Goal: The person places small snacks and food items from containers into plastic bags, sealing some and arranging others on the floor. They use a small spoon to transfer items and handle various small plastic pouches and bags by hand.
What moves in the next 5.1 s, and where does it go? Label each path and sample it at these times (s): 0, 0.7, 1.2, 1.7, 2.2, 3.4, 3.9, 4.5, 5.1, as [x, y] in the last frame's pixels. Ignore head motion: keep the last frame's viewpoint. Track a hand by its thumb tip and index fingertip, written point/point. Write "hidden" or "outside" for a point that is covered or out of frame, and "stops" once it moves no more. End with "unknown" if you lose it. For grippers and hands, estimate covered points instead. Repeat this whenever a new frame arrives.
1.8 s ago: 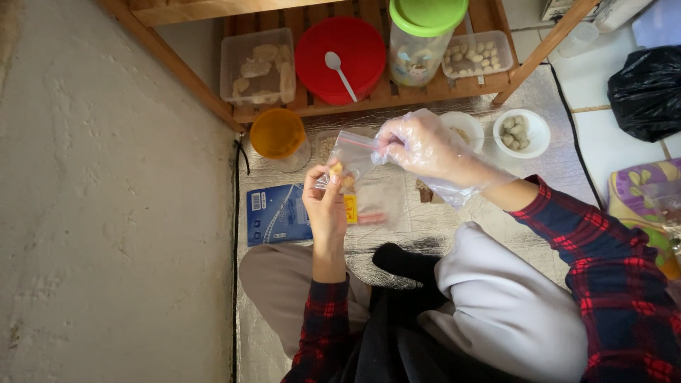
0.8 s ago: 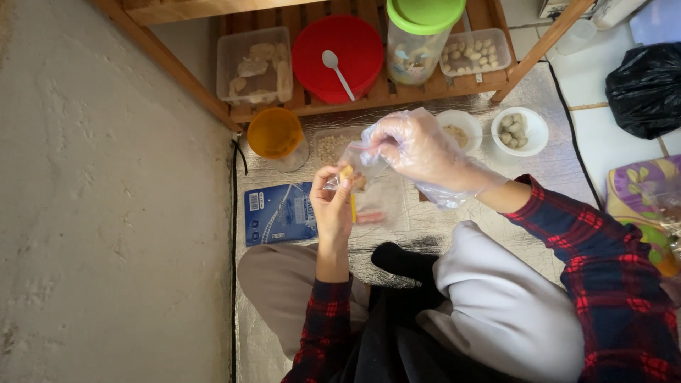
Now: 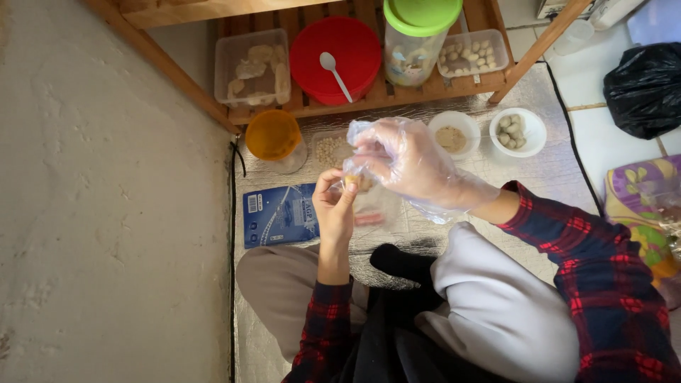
small zip bag of snacks: [358, 176] [362, 172] [380, 182] [380, 177] [380, 174] [446, 173] [435, 190] [429, 209] [417, 208]
left hand: [355, 182]/[343, 173] [354, 182]/[344, 175] [389, 174]/[387, 172] [386, 188]/[377, 169] [378, 195]/[351, 164] [442, 190]/[436, 161] [430, 188]/[417, 171] [407, 200]/[399, 185] [361, 222]/[355, 209]
right hand: [356, 157]/[357, 158] [382, 158]/[378, 157] [395, 171]/[395, 175] [403, 173]/[402, 176] [404, 155]/[402, 148] [462, 168]/[465, 149] [446, 183]/[453, 177] [427, 198]/[437, 192] [422, 190]/[431, 188]

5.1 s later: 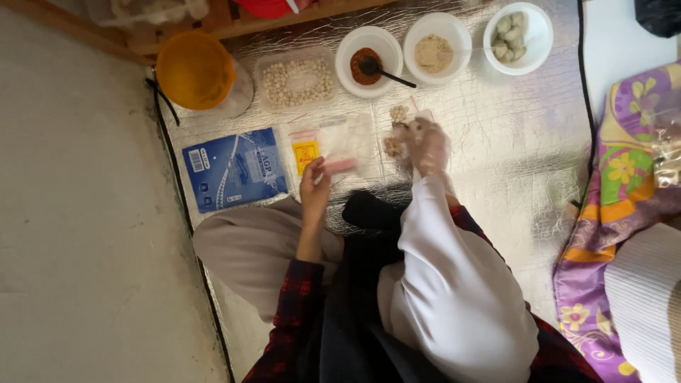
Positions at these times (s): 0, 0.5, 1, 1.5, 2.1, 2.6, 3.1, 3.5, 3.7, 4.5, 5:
blue package of pouches: [234, 169] [234, 169] [234, 169] [237, 168] [223, 170] [220, 172] [211, 176] [212, 177] [212, 176] [207, 177] [192, 166]
left hand: [328, 174]/[321, 159] [241, 161]/[232, 142] [292, 164]/[269, 143] [295, 166]/[280, 164] [250, 166]/[256, 174] [242, 174]/[247, 185] [239, 176]/[243, 187] [239, 177]/[241, 189] [242, 179]/[244, 190] [207, 187]/[215, 195] [212, 175]/[204, 165]
right hand: [398, 131]/[408, 125] [406, 123]/[404, 118] [380, 140]/[377, 136] [378, 148]/[372, 143] [283, 171]/[275, 172] [263, 173]/[266, 174] [250, 173]/[254, 171] [260, 178]/[258, 175] [268, 184]/[271, 179] [224, 183]/[233, 177] [218, 173]/[213, 168]

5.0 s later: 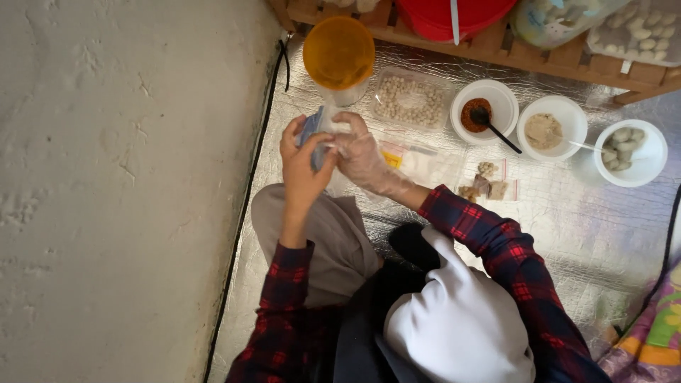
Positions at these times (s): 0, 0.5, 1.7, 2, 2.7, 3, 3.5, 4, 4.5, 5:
blue package of pouches: [313, 133] [306, 140] [308, 146] [308, 144] [302, 139] [301, 135] [299, 144] [297, 144] stops
left hand: [326, 148]/[324, 137] [331, 156]/[324, 152] [328, 157]/[324, 149] [328, 157]/[326, 149] [325, 154]/[319, 156] [308, 157]/[305, 158] [316, 159]/[318, 164] [317, 154]/[316, 159] stops
right hand: [325, 149]/[324, 143] [331, 144]/[329, 134] [336, 143]/[336, 134] [337, 143]/[335, 134] [335, 152]/[324, 144] [319, 157]/[316, 152] [310, 162]/[318, 151] [316, 166]/[318, 147] [328, 160]/[320, 147] [327, 160]/[323, 147]

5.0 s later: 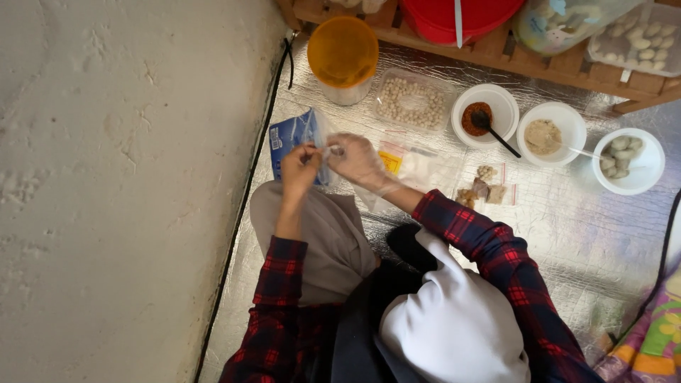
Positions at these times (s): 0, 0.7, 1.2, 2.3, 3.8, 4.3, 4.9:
blue package of pouches: [295, 141] [294, 145] [300, 148] [319, 147] stops
stack of clear pouches: hidden [324, 145] [341, 145] [291, 150] [320, 144] stops
left hand: [319, 153]/[320, 153] [330, 161]/[325, 160] [352, 168]/[351, 162] [285, 166]/[280, 178] [337, 149]/[336, 149] [310, 152]/[312, 140] [346, 166]/[318, 147]
right hand: [327, 157]/[323, 145] [328, 164]/[329, 151] [337, 163]/[343, 149] [389, 147]/[419, 114] [381, 151]/[380, 142] [357, 171]/[347, 159] [482, 170]/[485, 162]

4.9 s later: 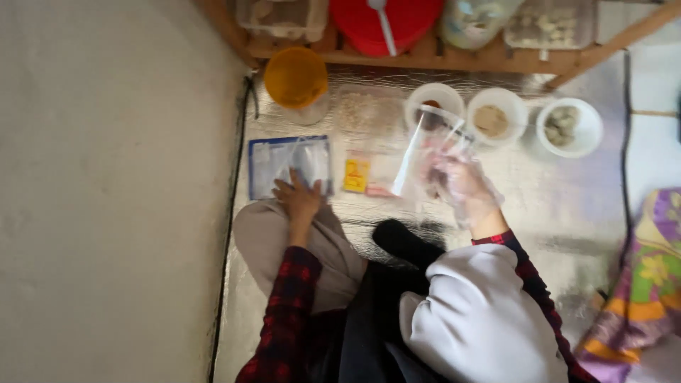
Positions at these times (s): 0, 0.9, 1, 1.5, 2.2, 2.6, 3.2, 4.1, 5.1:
large clear zip pouch: [428, 154] [406, 163] [411, 167] [411, 157] [436, 172] [430, 170] [298, 150] [301, 167] [301, 167]
thin clear plastic bag: hidden hidden hidden hidden hidden hidden hidden [390, 166] [407, 172]
left hand: [320, 183]/[290, 170] [364, 173]/[349, 159] [365, 175]/[318, 148] [409, 181]/[414, 166] [444, 189]/[436, 158] [425, 185]/[425, 167] [293, 162]/[292, 151] [389, 205]/[375, 169] [391, 198]/[372, 169]
right hand: [427, 157]/[427, 150] [488, 174]/[490, 159] [478, 174]/[480, 158] [398, 165]/[408, 149] [436, 171]/[440, 160] [427, 187]/[430, 169] [412, 158]/[411, 157] [383, 175]/[381, 167] [422, 166]/[421, 163]

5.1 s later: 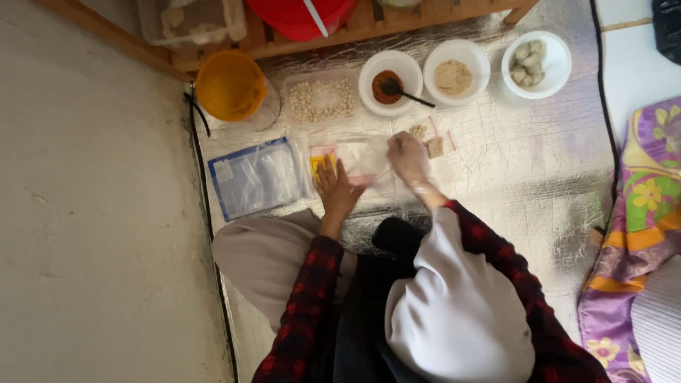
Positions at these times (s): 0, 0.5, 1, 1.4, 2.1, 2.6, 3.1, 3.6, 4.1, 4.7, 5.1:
thin clear plastic bag: [373, 159] [383, 152] [379, 169] [381, 171] [378, 168] [376, 177] [380, 176] [387, 181] stops
left hand: [365, 187]/[340, 161] [369, 161]/[366, 159] [376, 169]/[376, 163] [376, 170]/[374, 165] [374, 165]/[357, 169] [371, 171]/[371, 163] [371, 176]/[369, 171] [381, 187]/[376, 172] [379, 178]/[375, 176] [371, 178]/[370, 159] [386, 174]/[371, 177]
right hand: [386, 148]/[386, 146] [400, 148]/[398, 129] [388, 167]/[383, 128] [390, 164]/[390, 123] [388, 154]/[394, 132] [381, 176]/[376, 148] [392, 169]/[391, 124] [398, 166]/[399, 121] [395, 164]/[394, 121] [397, 161]/[400, 118] [390, 161]/[397, 123]

